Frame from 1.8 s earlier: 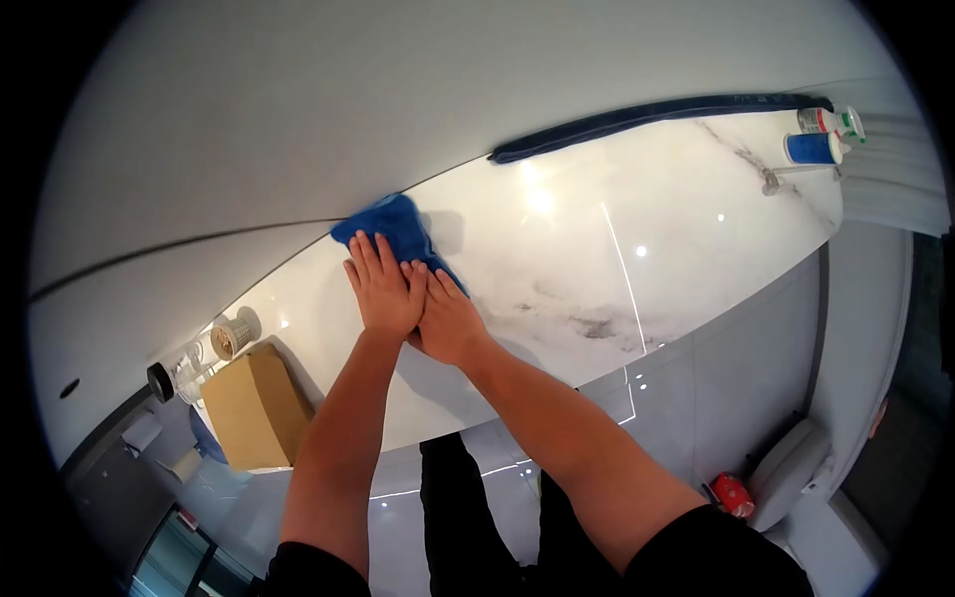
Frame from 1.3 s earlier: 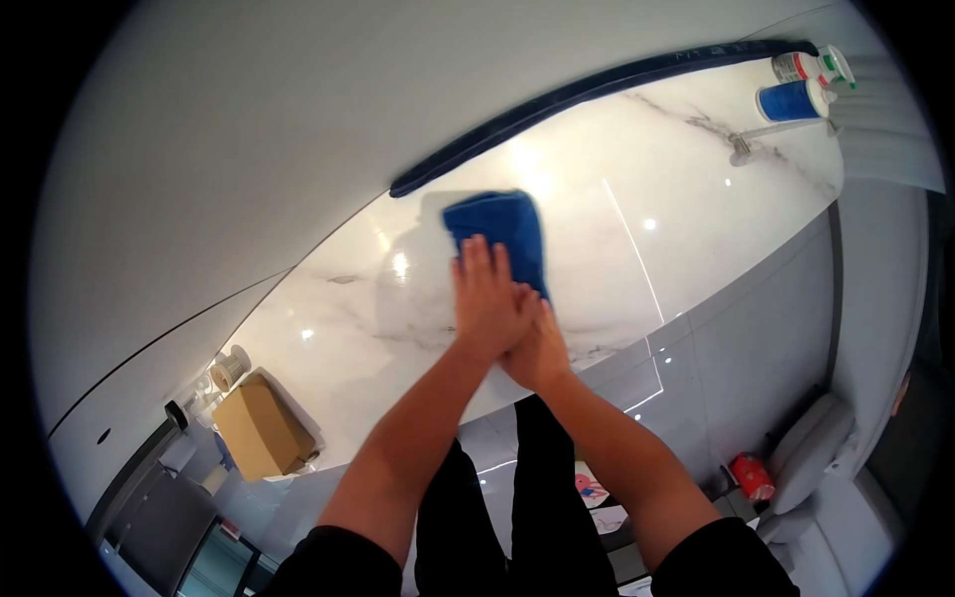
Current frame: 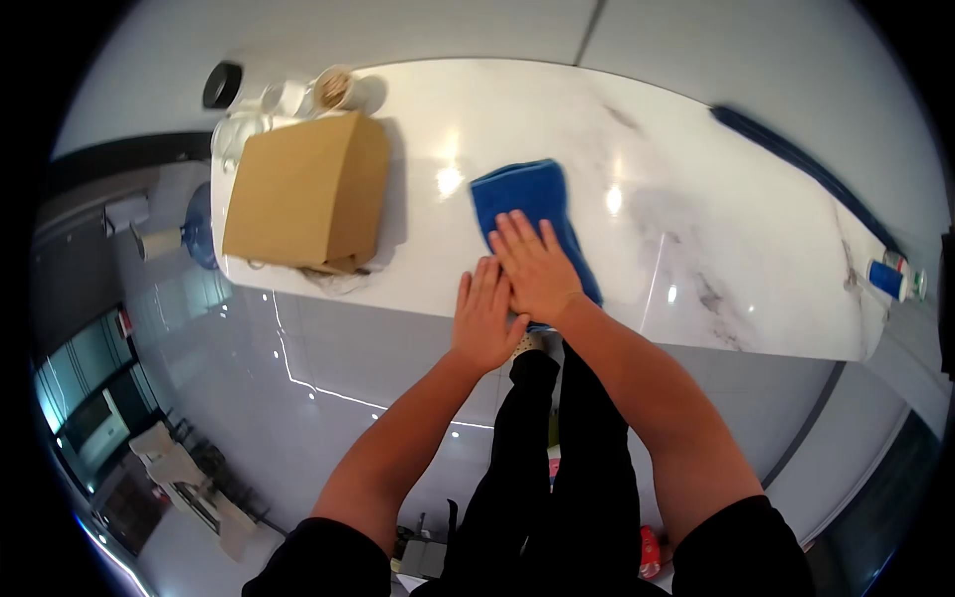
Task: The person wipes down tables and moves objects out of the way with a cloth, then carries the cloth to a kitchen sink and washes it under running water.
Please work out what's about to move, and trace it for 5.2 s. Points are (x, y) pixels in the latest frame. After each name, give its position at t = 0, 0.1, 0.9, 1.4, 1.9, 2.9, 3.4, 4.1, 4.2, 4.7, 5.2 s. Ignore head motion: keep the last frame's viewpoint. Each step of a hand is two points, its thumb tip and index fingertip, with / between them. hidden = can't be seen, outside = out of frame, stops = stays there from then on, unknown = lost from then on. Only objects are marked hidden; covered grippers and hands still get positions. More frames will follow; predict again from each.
blue cleaning cloth: (533, 236) (483, 252) (594, 277) (762, 291) (821, 315) (862, 334) (866, 341) (797, 313) (778, 304) (670, 271) (716, 235)
left hand: (527, 318)/(511, 273) (490, 336)/(470, 297) (612, 307)/(590, 262) (773, 317)/(776, 280) (825, 343)/(831, 314) (866, 359)/(870, 338) (867, 358)/(870, 343) (804, 335)/(806, 301) (786, 326)/(786, 290) (674, 289)/(654, 252) (731, 251)/(714, 211)
right hand: (506, 276)/(497, 233) (465, 299)/(445, 263) (587, 325)/(585, 285) (756, 322)/(764, 292) (816, 344)/(824, 322) (852, 358)/(860, 342) (852, 351)/(866, 340) (771, 340)/(790, 305) (749, 335)/(766, 296) (655, 328)/(651, 280) (712, 276)/(712, 236)

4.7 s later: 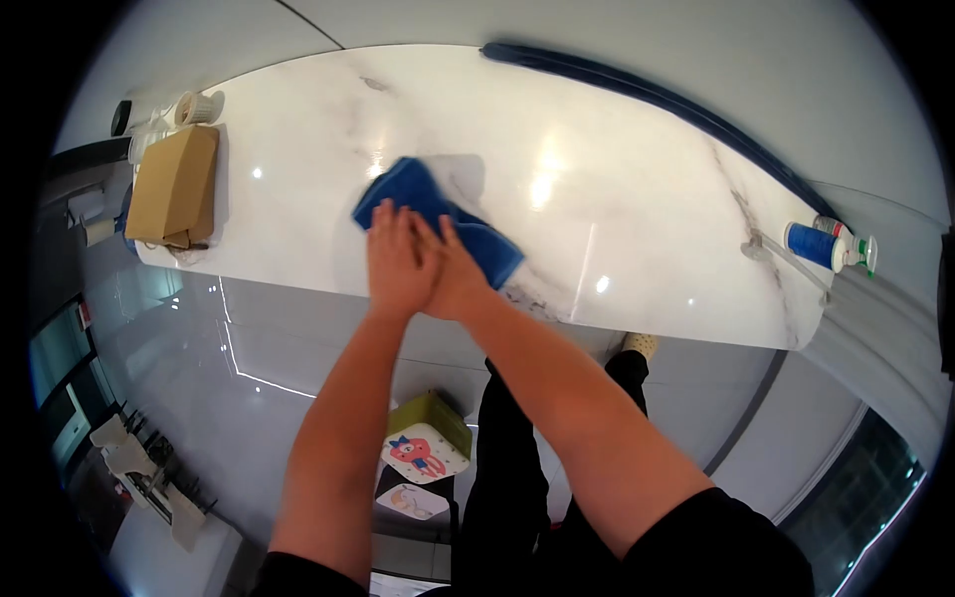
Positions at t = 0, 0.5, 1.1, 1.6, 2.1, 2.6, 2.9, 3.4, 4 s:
blue cleaning cloth: (433, 227) (494, 182) (716, 196) (721, 204) stops
clear plastic towel bar: (792, 264) (792, 264) (792, 264) (800, 263) (781, 275) (723, 250) (517, 97) (461, 64) (507, 48)
left hand: (430, 244)/(402, 206) (510, 197)/(482, 154) (739, 216)/(734, 176) (781, 241)/(783, 228) (774, 261)/(774, 260) (628, 215)/(648, 197) (340, 116)/(351, 93) (325, 78)/(317, 50) (707, 203)/(720, 181)
right hand: (401, 286)/(391, 234) (473, 226)/(471, 181) (705, 213)/(719, 184) (762, 296)/(762, 287) (807, 278)/(799, 283) (748, 266)/(735, 264) (555, 101)/(542, 105) (473, 62)/(466, 73) (729, 240)/(720, 239)

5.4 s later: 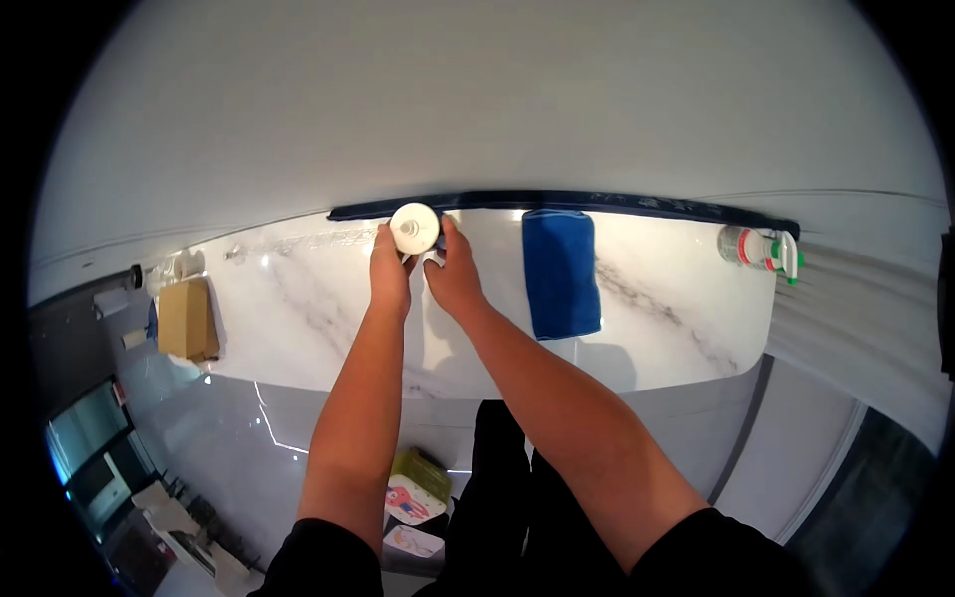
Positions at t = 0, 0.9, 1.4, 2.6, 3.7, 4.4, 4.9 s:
blue cleaning cloth: (561, 275) (561, 275) (561, 275) (561, 275) (738, 267) (723, 360) (615, 362)
spray bottle with white and green trigger: (754, 248) (754, 248) (751, 254) (398, 295) (405, 291) stops
bottle with green cap: (783, 257) (783, 257) (780, 260) (444, 268) stops
left hand: (380, 227)/(404, 224) (741, 281)/(736, 237) (751, 270)/(755, 234) (428, 300)/(389, 278) (734, 320)/(735, 281) (691, 389)/(704, 373) (571, 416)/(584, 402)
right hand: (427, 261)/(444, 217) (753, 279)/(772, 280) (761, 262)/(778, 250) (441, 291)/(450, 244) (739, 263)/(748, 240) (718, 362)/(735, 348) (594, 384)/(608, 358)

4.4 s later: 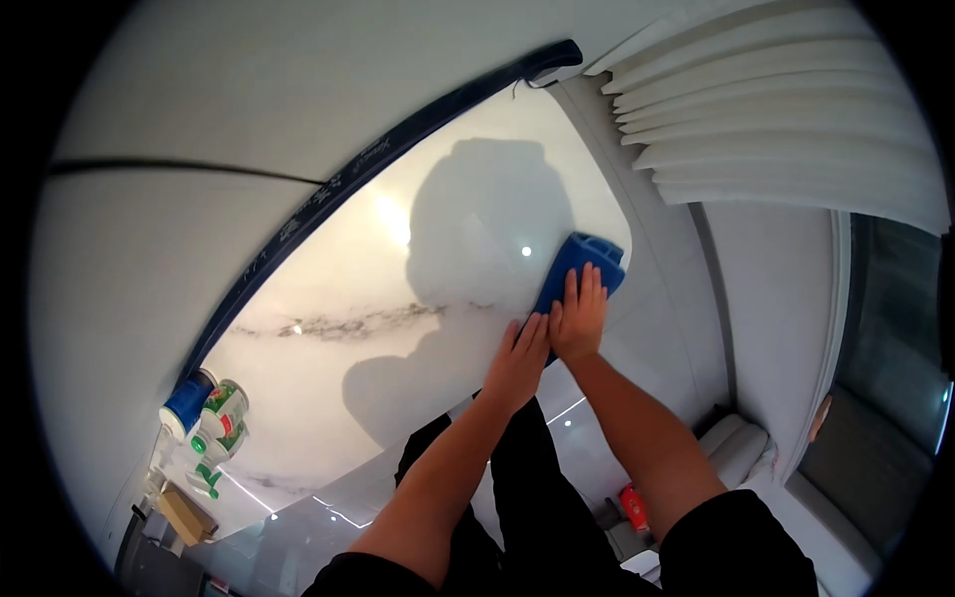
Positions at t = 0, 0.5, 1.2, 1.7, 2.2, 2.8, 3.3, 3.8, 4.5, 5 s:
blue cleaning cloth: (576, 288) (424, 382) (386, 472) (372, 572) (365, 569) (455, 434) (486, 298) (373, 402) (324, 572) outside
left hand: (539, 359)/(545, 329) (405, 465)/(409, 445) (407, 527)/(397, 517) outside (344, 585)/(343, 567) (423, 455)/(397, 428) (520, 357)/(510, 322) (398, 449)/(389, 430) (317, 587)/(307, 580) outside
right hand: (557, 304)/(573, 271) (404, 425)/(397, 395) (374, 506)/(366, 485) (361, 581)/(355, 563) outside/(349, 578) (464, 456)/(453, 441) (527, 359)/(514, 325) (412, 444)/(392, 426) (315, 578)/(304, 569) outside

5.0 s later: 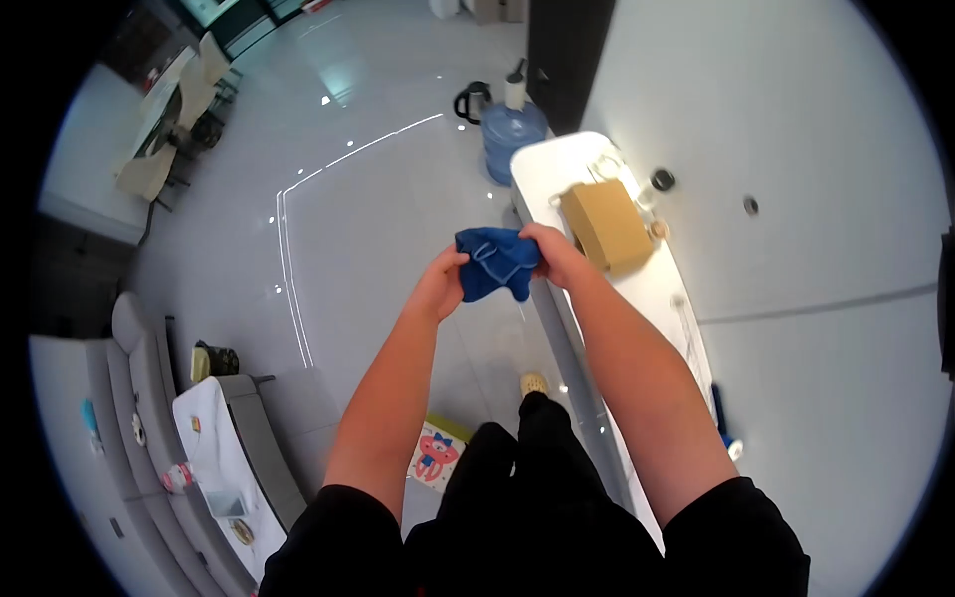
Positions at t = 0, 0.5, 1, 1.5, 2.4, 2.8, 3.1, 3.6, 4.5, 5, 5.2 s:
blue cleaning cloth: (497, 263) (305, 122) (256, 67) (221, 55) (223, 22) (218, 15) (219, 13) (214, 15) (219, 8) (221, 4) (225, 1)
left hand: (466, 253)/(480, 239) (297, 118)/(303, 118) (249, 67)/(257, 71) (210, 77)/(217, 77) (213, 46)/(212, 47) (220, 32)/(223, 35) (215, 21)/(222, 18) (215, 18)/(216, 18) (215, 12)/(216, 13) (218, 6)/(220, 6) (221, 3)/(223, 3)
right hand: (520, 228)/(513, 241) (321, 108)/(327, 107) (273, 55)/(273, 61) (226, 34)/(221, 39) (228, 2)/(227, 3) (213, 6)/(213, 7) (217, 10)/(216, 10) (219, 14)/(218, 16) (224, 3)/(225, 5) (225, 2)/(227, 2) outside

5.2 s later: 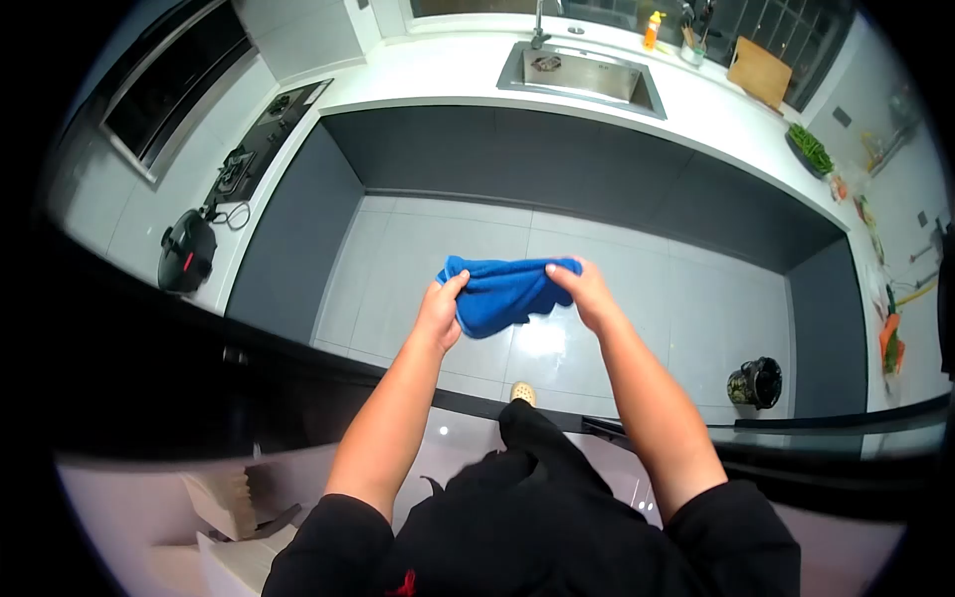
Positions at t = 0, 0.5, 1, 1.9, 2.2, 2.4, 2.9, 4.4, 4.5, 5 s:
blue cleaning cloth: (506, 293) (523, 107) (556, 48) (552, 48) (552, 48) (552, 48) (552, 48) (565, 56) (566, 61) (559, 69)
left hand: (466, 266)/(478, 263) (506, 105)/(510, 101) (550, 51)/(553, 53) (542, 53)/(537, 49) (546, 38)/(546, 36) (547, 36)/(546, 36) (544, 39)/(545, 38) (554, 74)/(561, 77) (553, 76)/(560, 80) (554, 90)/(555, 98)
right hand: (548, 267)/(551, 265) (548, 96)/(546, 97) (569, 47)/(568, 48) (560, 61)/(562, 63) (558, 43)/(558, 47) (550, 42)/(549, 43) (546, 50)/(544, 49) (560, 63)/(565, 70) (566, 65)/(568, 74) (553, 68)/(558, 79)

